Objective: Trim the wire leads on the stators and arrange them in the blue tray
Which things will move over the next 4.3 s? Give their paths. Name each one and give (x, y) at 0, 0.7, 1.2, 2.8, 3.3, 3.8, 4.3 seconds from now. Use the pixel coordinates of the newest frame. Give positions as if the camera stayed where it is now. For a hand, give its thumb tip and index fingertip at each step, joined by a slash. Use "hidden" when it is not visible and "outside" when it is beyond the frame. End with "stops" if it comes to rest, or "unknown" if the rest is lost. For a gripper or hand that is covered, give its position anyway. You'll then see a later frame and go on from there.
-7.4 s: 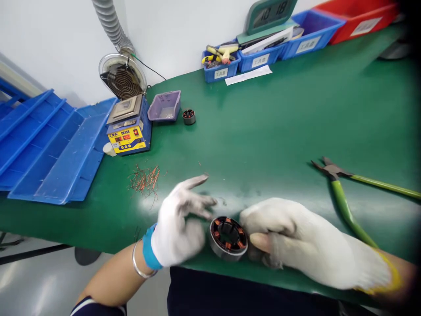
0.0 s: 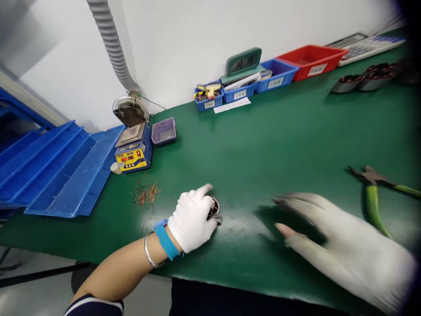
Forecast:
copper-wound stator: (213, 208) (210, 217) (208, 219) (213, 219) (213, 217) (215, 218) (214, 221)
left hand: (217, 212)/(211, 203) (234, 232)/(199, 180) (230, 232)/(195, 180) (221, 227)/(222, 222) (221, 228)/(221, 220) (219, 218)/(222, 212) (231, 278)/(205, 252)
right hand: (268, 214)/(261, 201) (223, 204)/(225, 203) (216, 203)/(212, 196) (243, 220)/(239, 220) (215, 224)/(232, 235) (223, 222)/(238, 238) (227, 217)/(247, 240)

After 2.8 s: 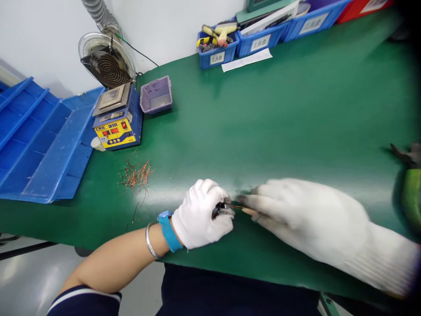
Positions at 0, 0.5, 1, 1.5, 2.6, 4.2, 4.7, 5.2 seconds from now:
copper-wound stator: (221, 210) (222, 208) (222, 210) (235, 233) (221, 216) (200, 193) stops
green-handled cutting pliers: (411, 169) (411, 169) (411, 169) (411, 169) (411, 169) (411, 169) (336, 202) (260, 236)
left hand: (224, 212)/(226, 207) (225, 213)/(225, 205) (227, 208)/(226, 195) (249, 294)/(211, 252) (213, 208)/(221, 207) (208, 195)/(203, 197) (206, 192)/(203, 198) (209, 191)/(208, 196)
right hand: (252, 205)/(244, 204) (220, 212)/(236, 221) (232, 212)/(246, 227) (250, 217)/(263, 235) (243, 217)/(249, 231) unknown

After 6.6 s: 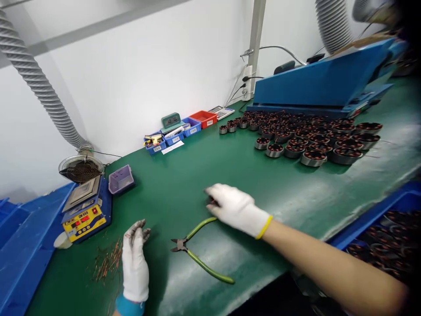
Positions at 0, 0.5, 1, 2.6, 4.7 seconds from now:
copper-wound stator: (213, 202) (273, 158) stops
green-handled cutting pliers: (194, 248) (196, 237) (309, 181) hidden (275, 178)
left hand: (137, 229)/(140, 223) (151, 236)/(133, 224) (255, 203)/(222, 182) (154, 292)/(116, 273) outside/(292, 292)
right hand: (210, 202)/(207, 193) (216, 290)/(188, 251) (266, 186)/(266, 175) unknown

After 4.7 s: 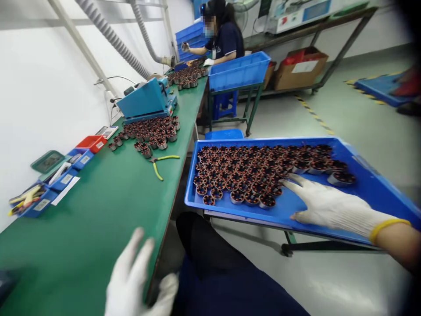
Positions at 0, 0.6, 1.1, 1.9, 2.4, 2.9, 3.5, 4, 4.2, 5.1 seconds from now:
copper-wound stator: hidden (329, 218) (315, 211) (269, 222) stops
copper-wound stator: (267, 201) (267, 201) (267, 212) (254, 206) (254, 206) (254, 206) (254, 206) (254, 206) hidden hidden
bunch of copper-wound stators: hidden hidden hidden hidden hidden hidden hidden hidden (264, 186) (280, 191)
left hand: (177, 259)/(173, 225) (283, 233)/(263, 198) (291, 247)/(267, 213) (266, 220)/(248, 199) (281, 218)/(251, 206) (229, 199)/(216, 192) (230, 196)/(212, 181) (236, 189)/(225, 183) (264, 198)/(255, 179) (285, 207)/(270, 173)
right hand: (292, 209)/(282, 181) (361, 236)/(351, 200) (309, 214)/(302, 194) (279, 200)/(272, 182) (277, 198)/(272, 183) (277, 197)/(271, 183) (277, 197)/(271, 182) (271, 197)/(269, 179) (265, 194)/(263, 175) (280, 199)/(279, 178)

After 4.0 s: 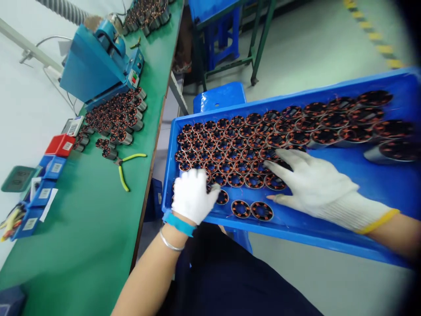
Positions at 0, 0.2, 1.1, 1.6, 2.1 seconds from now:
bunch of copper-wound stators: hidden (256, 178) (278, 180) (280, 180) (287, 184)
left hand: (219, 187)/(207, 179) (256, 193)/(245, 168) (283, 199)/(267, 154) (285, 198)/(272, 162) (282, 198)/(286, 169)
right hand: (266, 187)/(265, 162) (258, 183)/(257, 157) (279, 186)/(280, 157) (286, 191)/(280, 158) (290, 196)/(282, 163)

